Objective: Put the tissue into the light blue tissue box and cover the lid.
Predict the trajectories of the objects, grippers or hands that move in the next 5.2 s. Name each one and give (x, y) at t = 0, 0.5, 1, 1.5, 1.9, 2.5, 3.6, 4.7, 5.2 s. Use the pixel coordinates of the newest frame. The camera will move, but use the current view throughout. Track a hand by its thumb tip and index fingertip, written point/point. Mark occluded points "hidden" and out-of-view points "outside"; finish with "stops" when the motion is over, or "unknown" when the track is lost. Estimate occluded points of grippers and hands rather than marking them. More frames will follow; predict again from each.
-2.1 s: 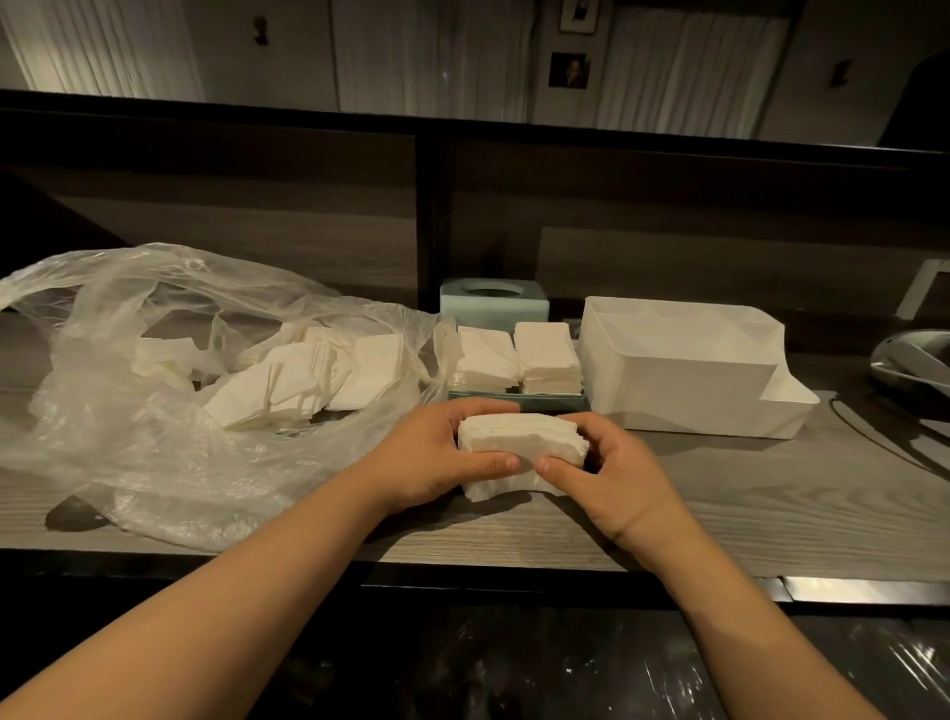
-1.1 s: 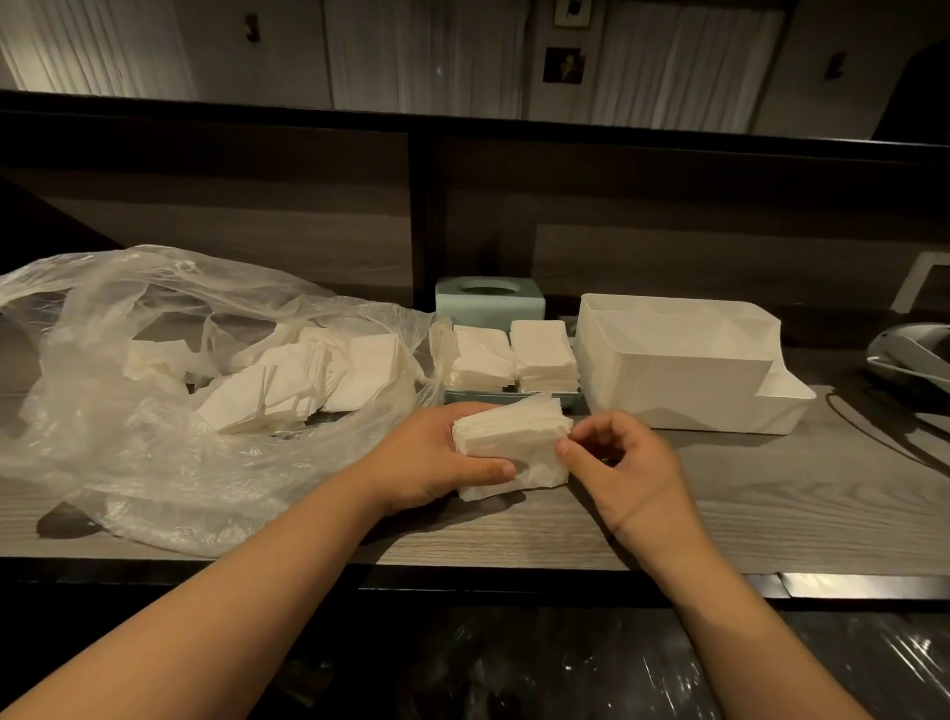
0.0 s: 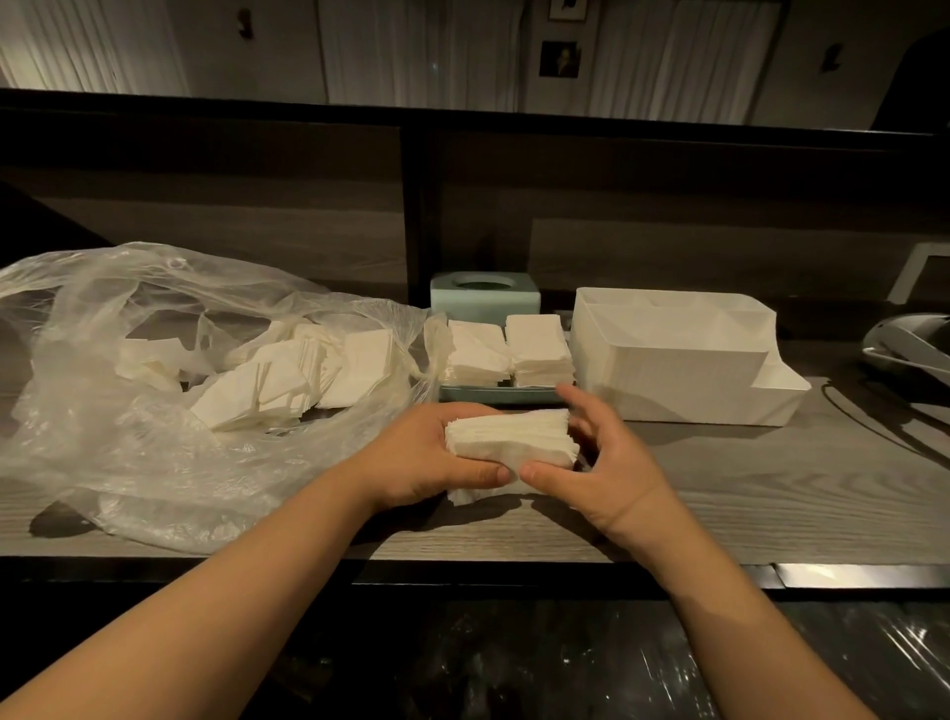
stack of white tissues: (511, 447) (512, 444) (517, 445) (531, 418) (538, 438) (540, 436) (496, 335) (482, 334) (471, 331)
left hand: (505, 473)/(514, 422) (502, 457)/(496, 425) (510, 447)/(489, 353) (540, 437)/(536, 403) (539, 465)/(529, 411) (543, 467)/(542, 429) (481, 338)/(480, 340) (476, 317)/(448, 303) (461, 318)/(446, 294)
right hand: (519, 472)/(549, 384) (523, 459)/(538, 424) (475, 424)/(477, 402) (534, 389)/(532, 369) (572, 446)/(570, 411) (576, 433)/(558, 418) (521, 302)/(511, 278) (481, 283)/(473, 272) (470, 324)/(458, 322)

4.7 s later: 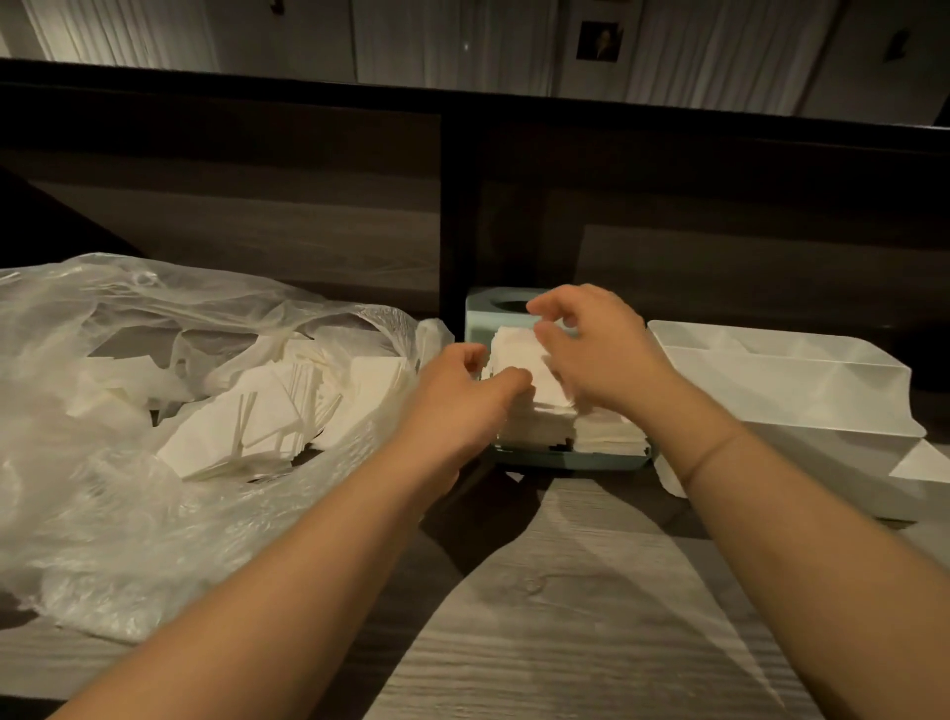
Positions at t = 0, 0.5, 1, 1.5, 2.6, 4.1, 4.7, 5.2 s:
stack of white tissues: hidden hidden hidden (240, 414) (221, 424) (227, 387) (208, 420) (182, 421)
left hand: (529, 366)/(491, 339) (508, 361)/(488, 325) (305, 307)/(338, 304) (211, 424)/(240, 364) (216, 446)/(224, 388) (210, 395)/(198, 383) (212, 379)/(230, 362) (162, 352)/(251, 375)
right hand: (535, 318)/(525, 301) (520, 370)/(503, 365) (408, 291)/(386, 274) (265, 388)/(273, 379) (263, 421)/(274, 421) (313, 364)/(305, 359) (223, 386)/(214, 377) (210, 386)/(221, 373)

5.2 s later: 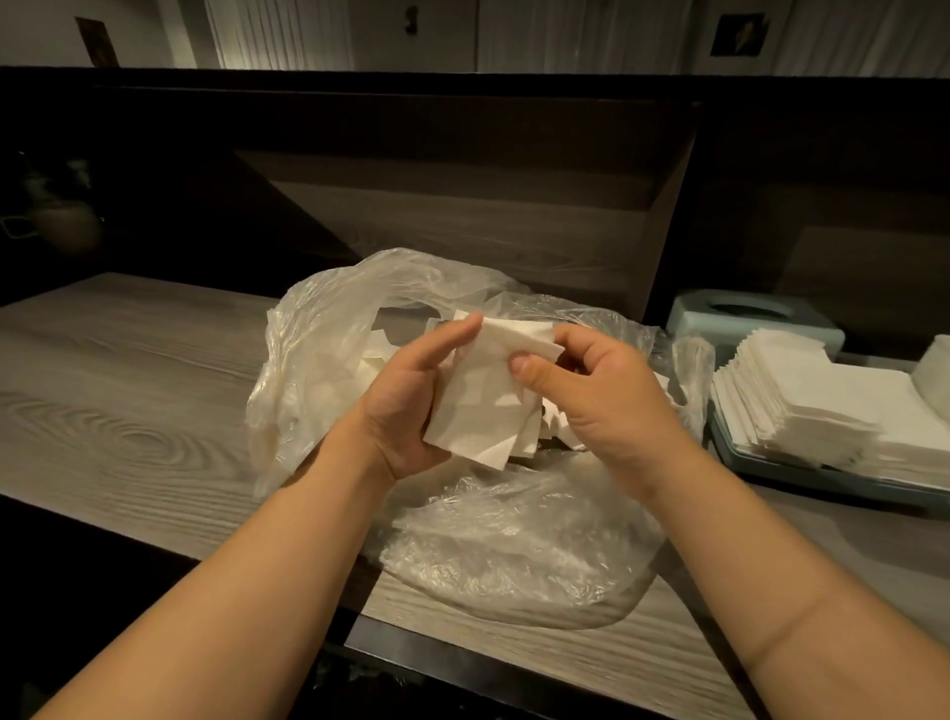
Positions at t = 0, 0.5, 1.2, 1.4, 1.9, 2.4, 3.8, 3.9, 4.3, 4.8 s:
stack of white tissues: (487, 390) (471, 386) (463, 383) (463, 385) (461, 371) (484, 393) (459, 377) stops
left hand: (499, 323)/(538, 354) (478, 312)/(531, 353) (467, 316)/(516, 354) (469, 314)/(525, 349) (473, 306)/(494, 320) (510, 383)/(543, 368) (476, 333)/(514, 333) (477, 333)/(513, 334) (479, 335)/(513, 336) (480, 330)/(519, 339)
right hand: (513, 360)/(514, 349) (515, 346)/(535, 335) (490, 415)/(490, 418) (463, 446)/(480, 413) (449, 411)/(489, 383) (524, 345)/(515, 343) (588, 386)/(617, 354) (595, 392)/(625, 354) (622, 385)/(623, 373) (566, 349)/(565, 345)

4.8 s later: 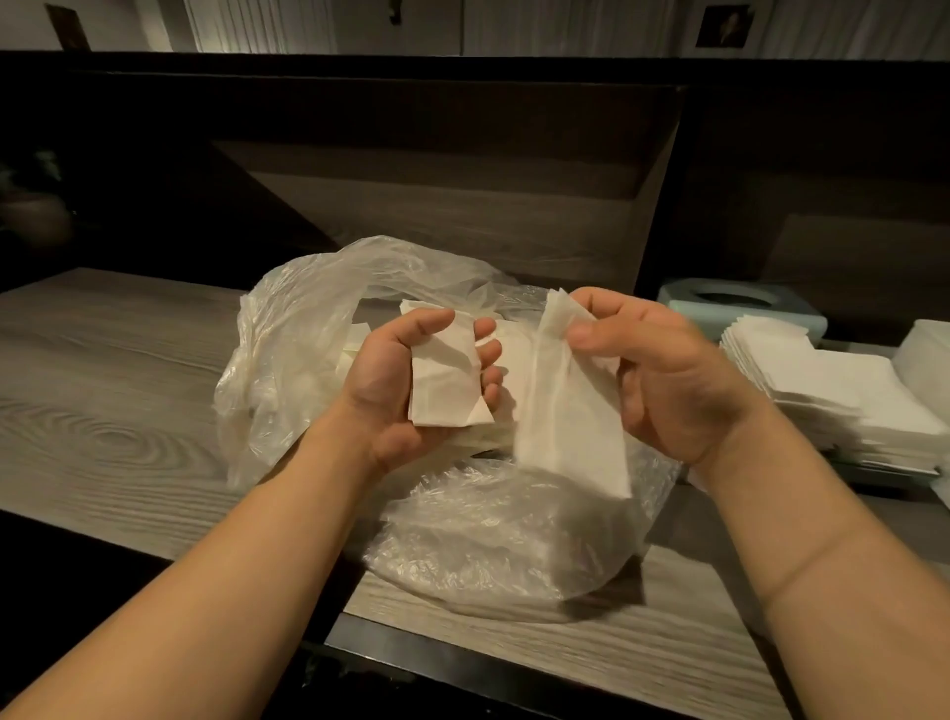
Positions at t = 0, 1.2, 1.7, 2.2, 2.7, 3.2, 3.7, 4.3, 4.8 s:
stack of white tissues: (445, 370) (444, 370) (421, 355) (425, 358) (424, 358) (425, 357) (436, 362) (463, 396) (477, 403)
folded white tissue: (573, 401) (446, 361) hidden hidden hidden hidden hidden hidden hidden
folded white tissue: hidden hidden hidden hidden hidden (507, 408) (514, 422) (485, 406) (482, 407)
left hand: (463, 320)/(503, 329) (456, 289)/(507, 329) (413, 281)/(463, 311) (430, 292)/(472, 314) (432, 304)/(473, 313) (434, 305)/(475, 315) (451, 311)/(497, 325) (487, 302)/(553, 378) (528, 347)/(563, 386)
right hand: (549, 338)/(548, 333) (541, 328)/(531, 313) (497, 425)/(489, 389) (502, 387)/(489, 390) (490, 411)/(489, 397) (497, 406)/(491, 399) (563, 373)/(557, 378) (519, 338)/(520, 327) (515, 339)/(516, 341)

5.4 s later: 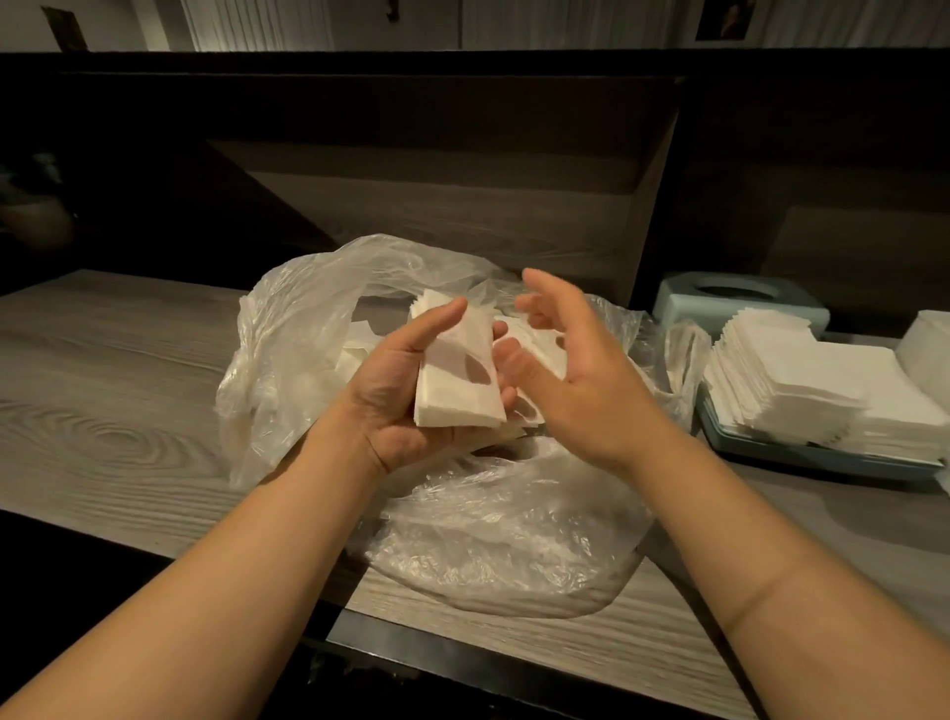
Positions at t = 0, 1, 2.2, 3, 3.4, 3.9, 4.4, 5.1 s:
stack of white tissues: (457, 367) (431, 355) (457, 370) (457, 378) (450, 367) (468, 371) (489, 398) (731, 427)
long white tissue: hidden (517, 391) (476, 463) (501, 369) (483, 369) (549, 393) (493, 401) hidden
left hand: (480, 311)/(515, 331) (446, 298)/(478, 313) (481, 345)/(521, 356) (482, 349)/(514, 357) (466, 340)/(515, 347) (469, 297)/(516, 338) (540, 375)/(573, 373) (755, 466)/(708, 420)
right hand: (490, 343)/(516, 271) (522, 378)/(520, 386) (560, 327)/(548, 297) (486, 367)/(495, 348) (459, 399)/(484, 361) (538, 323)/(537, 336) (513, 331)/(523, 298) (785, 400)/(778, 375)

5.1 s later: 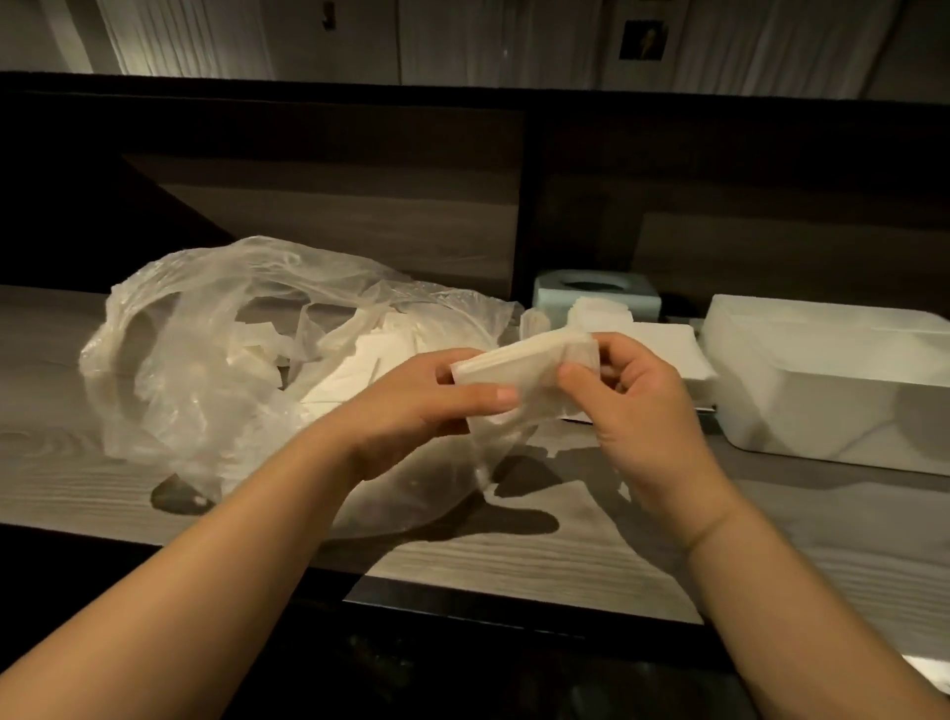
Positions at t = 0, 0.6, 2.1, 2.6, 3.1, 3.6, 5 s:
stack of white tissues: (524, 383) (628, 448) (656, 459) (733, 299) (678, 326) (666, 338) (679, 338)
light blue tissue box lid: (595, 292) (595, 292) (595, 292) (595, 292) (595, 292) (595, 292) (624, 234)
left hand: (525, 406)/(519, 381) (627, 472)/(618, 449) (648, 453)/(645, 446) (595, 275)/(615, 269) (625, 336)/(623, 306) (633, 338)/(626, 298) (547, 281)/(528, 291)
right hand: (562, 360)/(556, 342) (656, 467)/(665, 425) (673, 451)/(682, 427) (748, 294)/(735, 283) (686, 314)/(688, 313) (695, 323)/(690, 293) (636, 256)/(635, 221)

